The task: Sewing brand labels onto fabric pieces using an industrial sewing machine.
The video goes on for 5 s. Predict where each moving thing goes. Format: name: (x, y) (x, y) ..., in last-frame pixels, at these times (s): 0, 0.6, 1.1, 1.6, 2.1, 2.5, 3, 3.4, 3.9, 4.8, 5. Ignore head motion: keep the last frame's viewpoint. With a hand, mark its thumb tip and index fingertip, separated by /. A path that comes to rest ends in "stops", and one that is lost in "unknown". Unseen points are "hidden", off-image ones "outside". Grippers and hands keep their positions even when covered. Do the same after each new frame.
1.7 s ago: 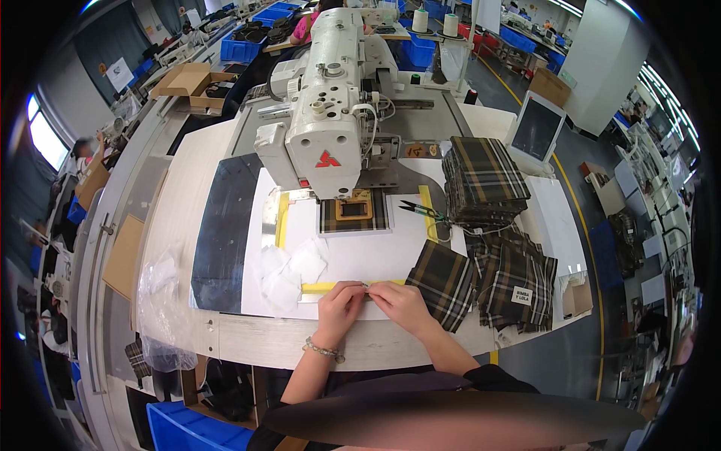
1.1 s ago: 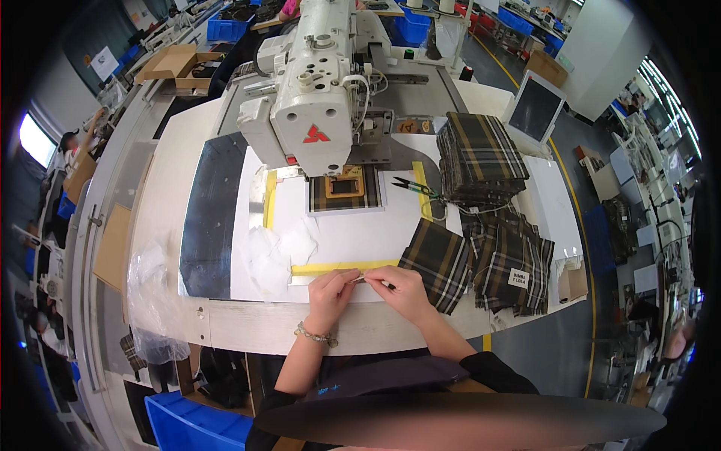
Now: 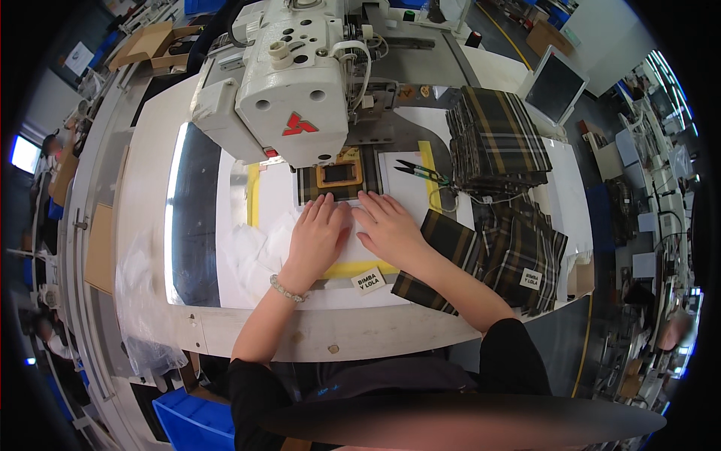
left hand: (341, 229)/(342, 204) (339, 237)/(338, 205) (339, 247)/(339, 220) (337, 240)/(327, 208) (338, 241)/(326, 209) (338, 241)/(326, 208) (340, 242)/(331, 209) (340, 242)/(336, 213) (340, 243)/(338, 214) (340, 242)/(337, 214) (342, 241)/(334, 204)
right hand: (361, 235)/(357, 212) (353, 248)/(342, 231) (356, 258)/(345, 243) (357, 260)/(349, 234) (359, 255)/(359, 227) (361, 255)/(360, 228) (363, 251)/(363, 222) (363, 250)/(364, 223) (365, 245)/(366, 215) stops

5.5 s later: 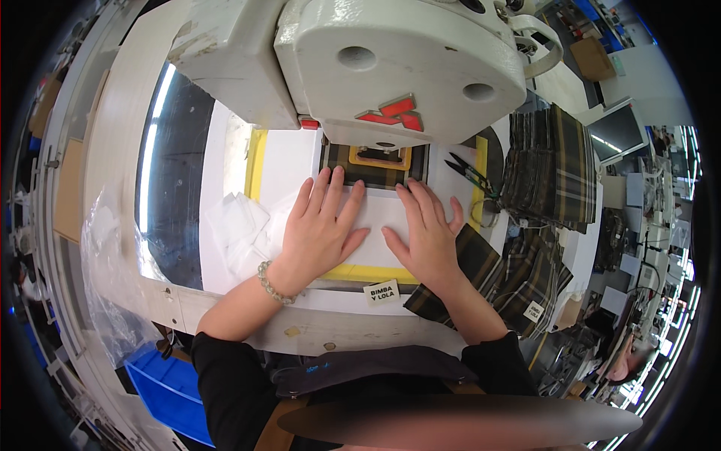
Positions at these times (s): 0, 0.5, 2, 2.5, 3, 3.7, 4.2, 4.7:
white BIMBA Y LOLA label: (382, 293) (382, 293) (382, 293) (382, 293) (382, 293) (381, 288) (387, 286) (381, 278)
left hand: (362, 229)/(359, 184) (358, 229)/(358, 186) (354, 217)/(355, 179) (351, 213)/(355, 176) (354, 244)/(365, 218) (374, 283)/(372, 271) (375, 267)/(371, 257) (354, 258)/(364, 257)
right hand: (387, 231)/(402, 191) (386, 231)/(398, 191) (398, 173)/(414, 149) (397, 245)/(412, 219) (397, 286)/(405, 261) (387, 287)/(397, 272) (393, 279)/(398, 277) (391, 262)/(387, 256)

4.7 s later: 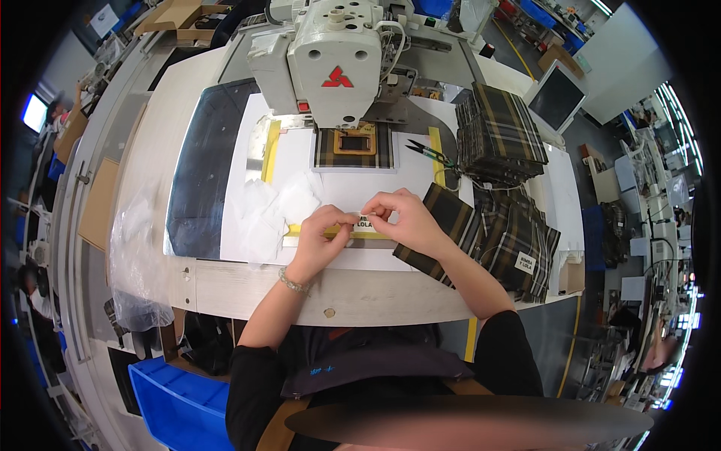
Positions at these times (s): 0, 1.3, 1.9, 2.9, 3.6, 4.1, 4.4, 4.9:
white BIMBA Y LOLA label: (364, 222) (349, 148) (353, 144) (352, 144) (354, 145) (356, 145) (353, 144) (348, 146)
left hand: (346, 225)/(353, 222) (358, 259)/(358, 223) (353, 205)/(354, 166) (352, 195)/(352, 159) (351, 191)/(353, 153) (351, 189)/(350, 154) (352, 187)/(350, 153) (343, 182)/(339, 147)
right hand: (373, 219)/(369, 214) (353, 146)/(352, 141) (354, 139)/(353, 135) (358, 143)/(359, 141) (366, 163)/(366, 153) (378, 179)/(367, 161) (376, 177)/(364, 158) (367, 173)/(354, 155)

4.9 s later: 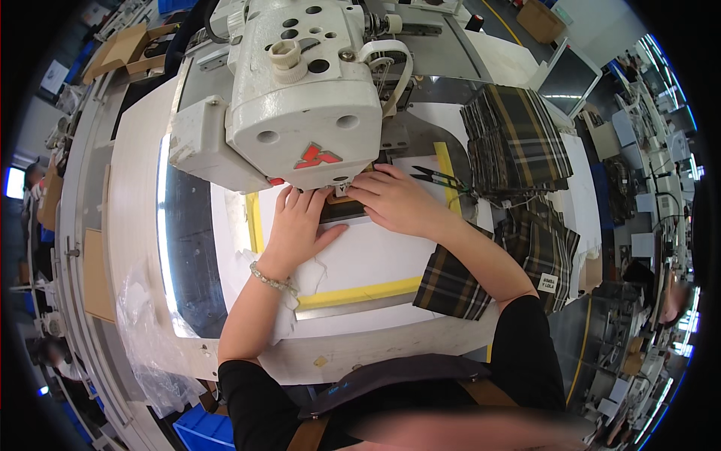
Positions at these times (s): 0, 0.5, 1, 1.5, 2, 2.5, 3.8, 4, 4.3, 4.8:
white BIMBA Y LOLA label: (341, 188) (340, 188) (341, 185) (340, 185) (342, 183) (339, 173) (329, 189) (331, 187) (338, 185) (346, 189)
left hand: (344, 228)/(331, 188) (341, 226)/(318, 182) (341, 225)/(316, 179) (340, 224)/(315, 180) (339, 225)/(317, 177) (331, 216)/(311, 175) (307, 235)/(290, 191) (324, 246)/(319, 196) (330, 228)/(333, 197) (332, 220)/(337, 197)
right hand: (369, 209)/(350, 192) (360, 208)/(343, 192) (361, 204)/(345, 191) (360, 205)/(344, 193) (361, 207)/(345, 193) (358, 194)/(345, 183) (356, 213)/(346, 206) (358, 212)/(349, 206) (362, 210)/(353, 206) (368, 203)/(362, 199)

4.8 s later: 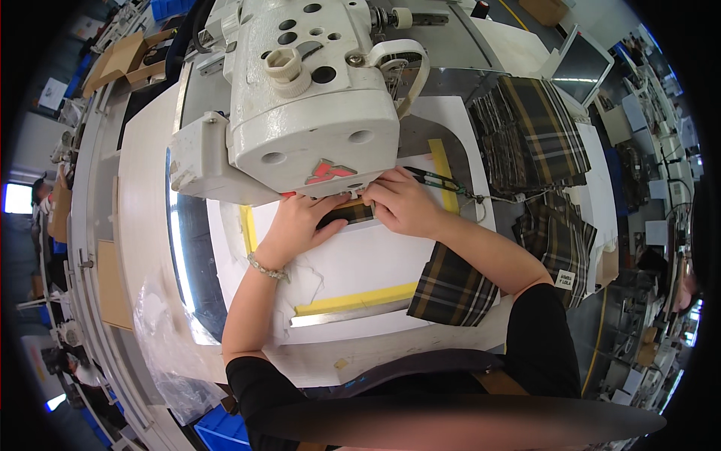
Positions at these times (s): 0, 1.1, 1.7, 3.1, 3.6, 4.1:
left hand: (341, 223)/(344, 198) (325, 222)/(321, 212) (326, 219)/(325, 208) (333, 215)/(336, 200) (336, 223)/(336, 202) (344, 214)/(349, 201)

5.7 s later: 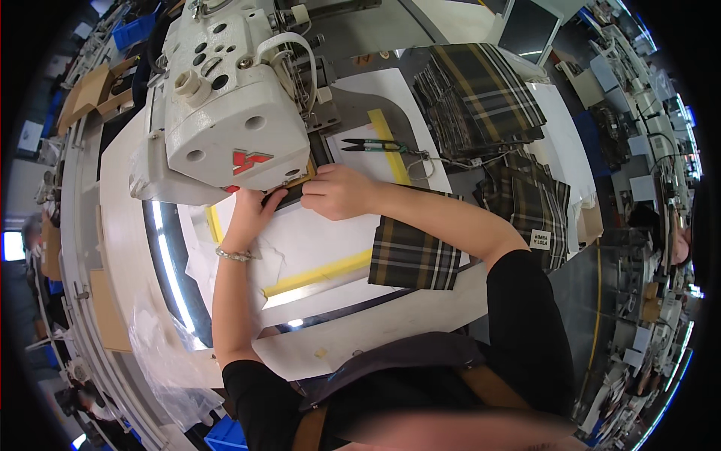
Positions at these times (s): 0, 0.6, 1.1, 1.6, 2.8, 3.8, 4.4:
white BIMBA Y LOLA label: hidden (307, 176) (307, 176) (307, 176) (308, 175) (367, 238) (357, 280)
dark plaid fabric piece: (299, 185) (299, 185) (305, 179) (298, 181) (289, 198) (345, 253) (344, 318)
left hand: (283, 195)/(281, 180) (284, 213)/(283, 182) (282, 220)/(281, 211) (283, 213)/(288, 204) (309, 237)/(316, 221) (340, 259)/(354, 248) (359, 308)/(366, 301)
right hand: (316, 206)/(320, 204) (333, 224)/(339, 224) (335, 224)/(338, 225) (335, 216)/(332, 216) (339, 203)/(333, 204) (409, 217)/(409, 207) (381, 151)/(383, 142)

